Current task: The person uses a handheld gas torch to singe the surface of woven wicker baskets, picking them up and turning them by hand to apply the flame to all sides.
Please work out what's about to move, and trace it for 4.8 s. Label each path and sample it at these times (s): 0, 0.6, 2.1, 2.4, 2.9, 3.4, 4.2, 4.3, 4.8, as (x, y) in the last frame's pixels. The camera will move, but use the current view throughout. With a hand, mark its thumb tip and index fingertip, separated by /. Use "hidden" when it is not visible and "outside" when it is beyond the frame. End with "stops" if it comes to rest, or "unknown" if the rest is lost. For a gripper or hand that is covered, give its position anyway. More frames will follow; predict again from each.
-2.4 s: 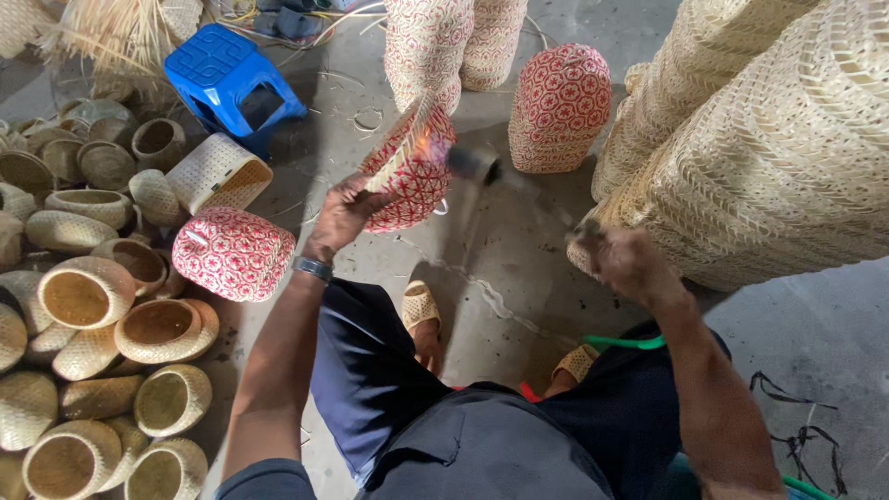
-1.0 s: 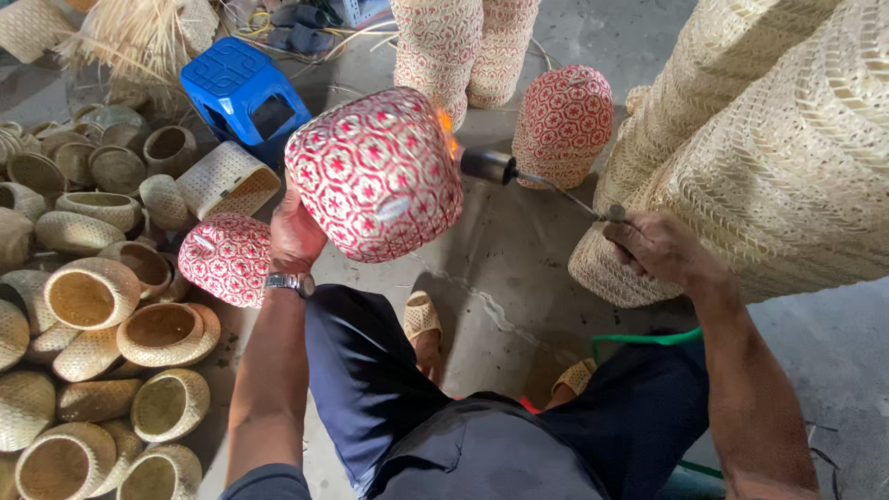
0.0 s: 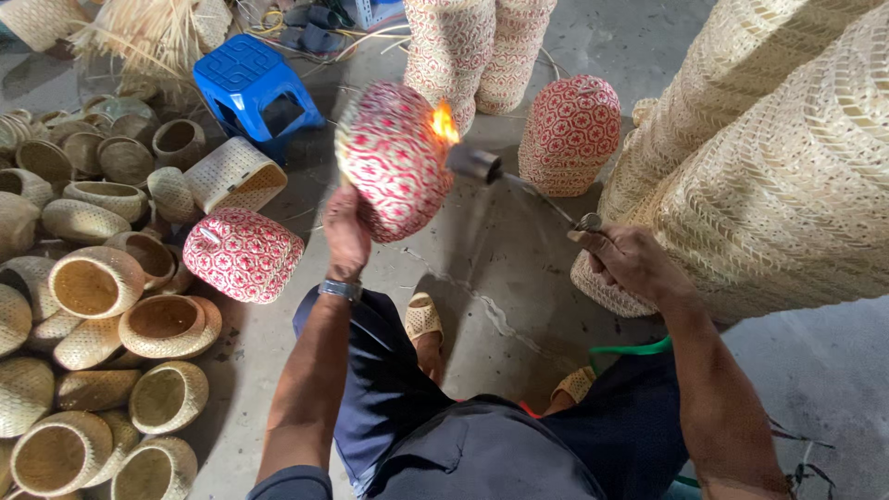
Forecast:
handheld gas torch: (529, 190) (504, 236) (546, 193) (539, 200) (529, 198) (571, 193) (538, 211) (539, 209) (572, 167)
red-patterned woven basket: (393, 161) (387, 171) (333, 179) (274, 213) (237, 262) (246, 274) (248, 262) (247, 265) (221, 261)
left hand: (345, 188)/(359, 184) (347, 196)/(357, 176) (282, 205)/(284, 197) (225, 257)/(220, 243) (264, 271)/(207, 265) (233, 284)/(185, 293) (221, 225)/(219, 234) (221, 233)/(222, 241) (279, 282)/(253, 259)
right hand: (580, 236)/(577, 256) (566, 264)/(556, 265) (597, 239)/(600, 241) (587, 243)/(601, 262) (581, 247)/(588, 262) (621, 250)/(624, 260) (578, 258)/(583, 270) (578, 255)/(589, 271) (588, 232)/(589, 256)

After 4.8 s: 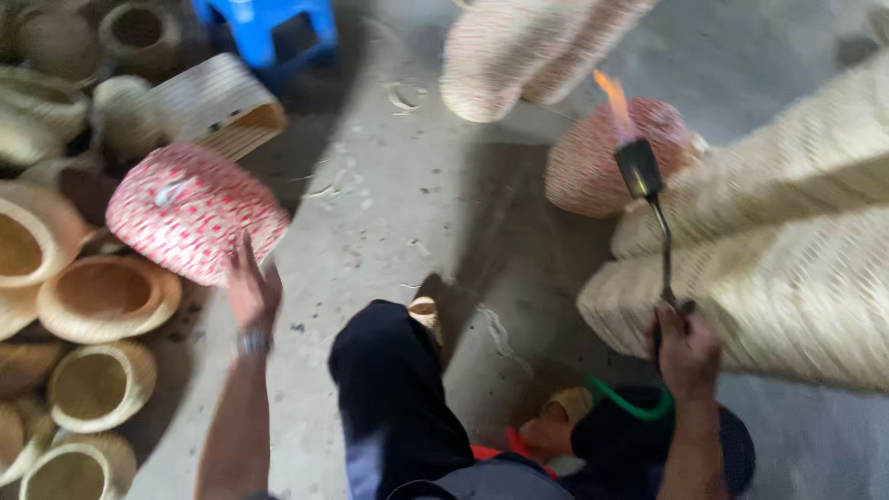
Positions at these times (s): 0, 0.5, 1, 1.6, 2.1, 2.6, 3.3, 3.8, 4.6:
handheld gas torch: (661, 225) (739, 207) (728, 179) (699, 175) (740, 167) (735, 180) (735, 188) (729, 173) (718, 178)
short stack of nested red-patterned baskets: (611, 160) (611, 160) (611, 160) (611, 160) (611, 160) (612, 153) (575, 204) (553, 245) (534, 232)
left hand: (271, 262)/(244, 233) (379, 364)/(368, 333) (386, 347)/(370, 327) (402, 224)/(387, 212) (441, 153)/(436, 137) (639, 146)/(640, 113) (521, 239)/(527, 231) (503, 261)/(482, 234) (560, 306)/(562, 309)
right hand: (664, 305)/(654, 327) (721, 285)/(703, 307) (718, 248)/(703, 271) (688, 238)/(676, 245) (720, 224)/(700, 241) (725, 239)/(704, 253) (717, 246)/(705, 259) (718, 235)/(702, 254) (714, 235)/(699, 254)

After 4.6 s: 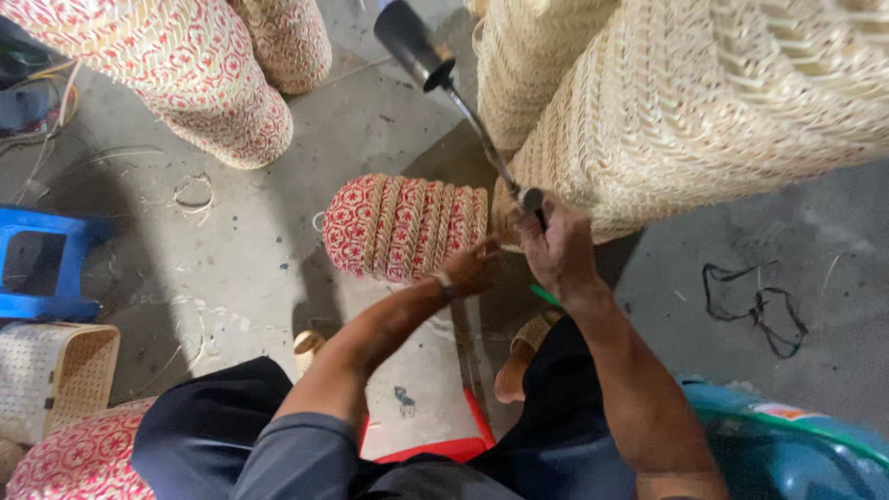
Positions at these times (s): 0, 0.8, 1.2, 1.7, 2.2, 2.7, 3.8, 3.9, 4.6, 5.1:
handheld gas torch: (475, 128) (482, 131) (464, 181) (415, 223) (397, 252) (400, 250) (342, 282) (333, 283) (371, 270) (394, 244)
short stack of nested red-patterned baskets: (407, 229) (340, 232) (308, 250) (334, 290) (360, 342) (364, 329) (367, 497) stops
red-patterned woven basket: hidden (351, 206) (307, 221) (333, 282) (358, 337) (363, 324) (263, 271) (265, 269) (263, 271) (229, 272)
left hand: (481, 284)/(488, 280) (346, 256)/(345, 265) (344, 283)/(335, 282) (403, 330)/(409, 314) (321, 339)/(272, 347) (299, 340)/(288, 334) (178, 296)/(146, 270) (176, 296)/(147, 269) (176, 300)/(152, 273) (139, 315)/(118, 292)
right hand: (516, 210)/(526, 221) (524, 216)/(537, 221) (509, 271)/(520, 264) (432, 305)/(453, 305) (420, 320)/(441, 319) (426, 314)/(441, 315) (411, 359)/(443, 344) (411, 355)/(437, 342) (422, 335)/(442, 327) (446, 319)/(490, 313)

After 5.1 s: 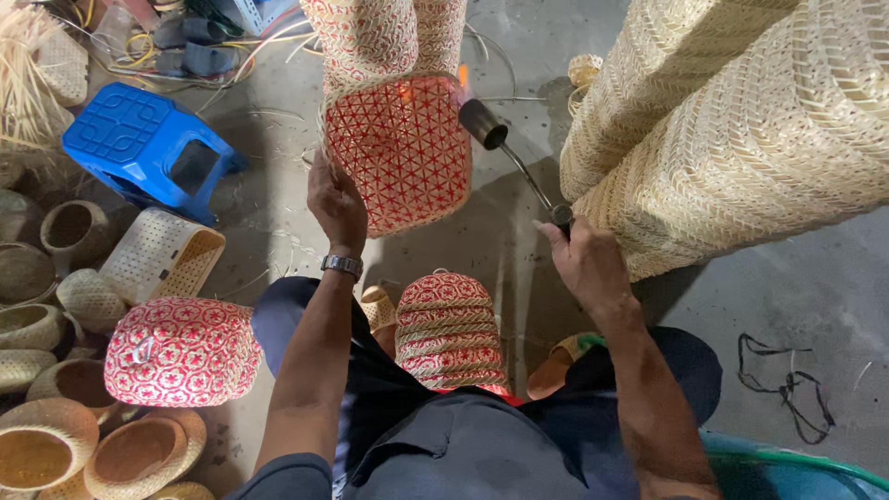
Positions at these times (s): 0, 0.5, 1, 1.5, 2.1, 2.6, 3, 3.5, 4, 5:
handheld gas torch: (518, 164) (496, 170) (531, 111) (537, 111) (463, 179) (458, 194) (434, 210) (493, 201) (510, 189) (486, 192)
red-patterned woven basket: (397, 154) (393, 150) (445, 181) (484, 233) (449, 143) (398, 108) (389, 116) (371, 128) (379, 138) (433, 181)
left hand: (335, 160)/(326, 142) (343, 177)/(309, 159) (412, 232)/(389, 224) (420, 248)/(425, 222) (398, 204)/(384, 174) (362, 194)/(335, 168) (359, 199)/(333, 177) (339, 199)/(333, 186) (342, 196)/(335, 176) (374, 180)/(374, 172)
right hand: (542, 227)/(571, 239) (528, 237)/(544, 251) (525, 189)/(536, 202) (553, 189)/(561, 203) (500, 244)/(515, 248) (489, 249)/(510, 249) (472, 254)/(493, 247) (526, 256)/(538, 258) (537, 243)/(554, 248) (516, 252)/(535, 255)

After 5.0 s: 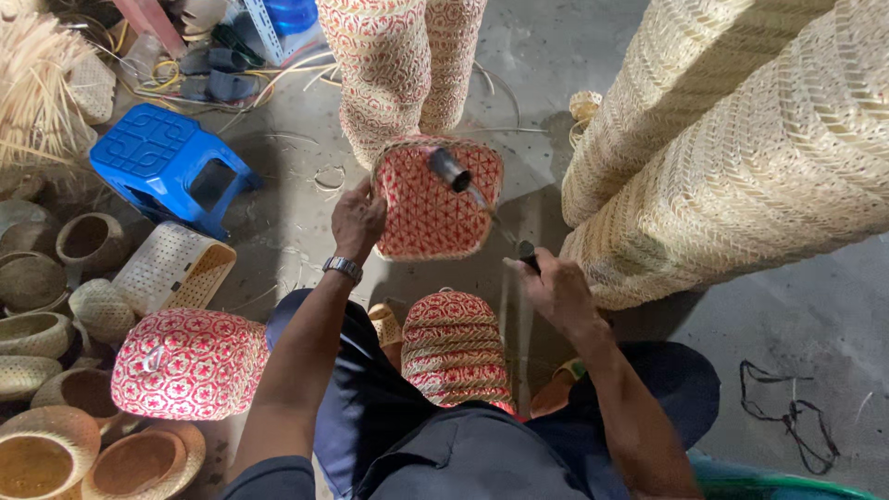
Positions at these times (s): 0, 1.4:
handheld gas torch: (485, 208) (518, 203)
red-patterned woven basket: (436, 199) (403, 190)
left hand: (380, 196)/(380, 189) (368, 177)/(376, 170)
right hand: (513, 265)/(531, 269) (553, 248)/(552, 248)

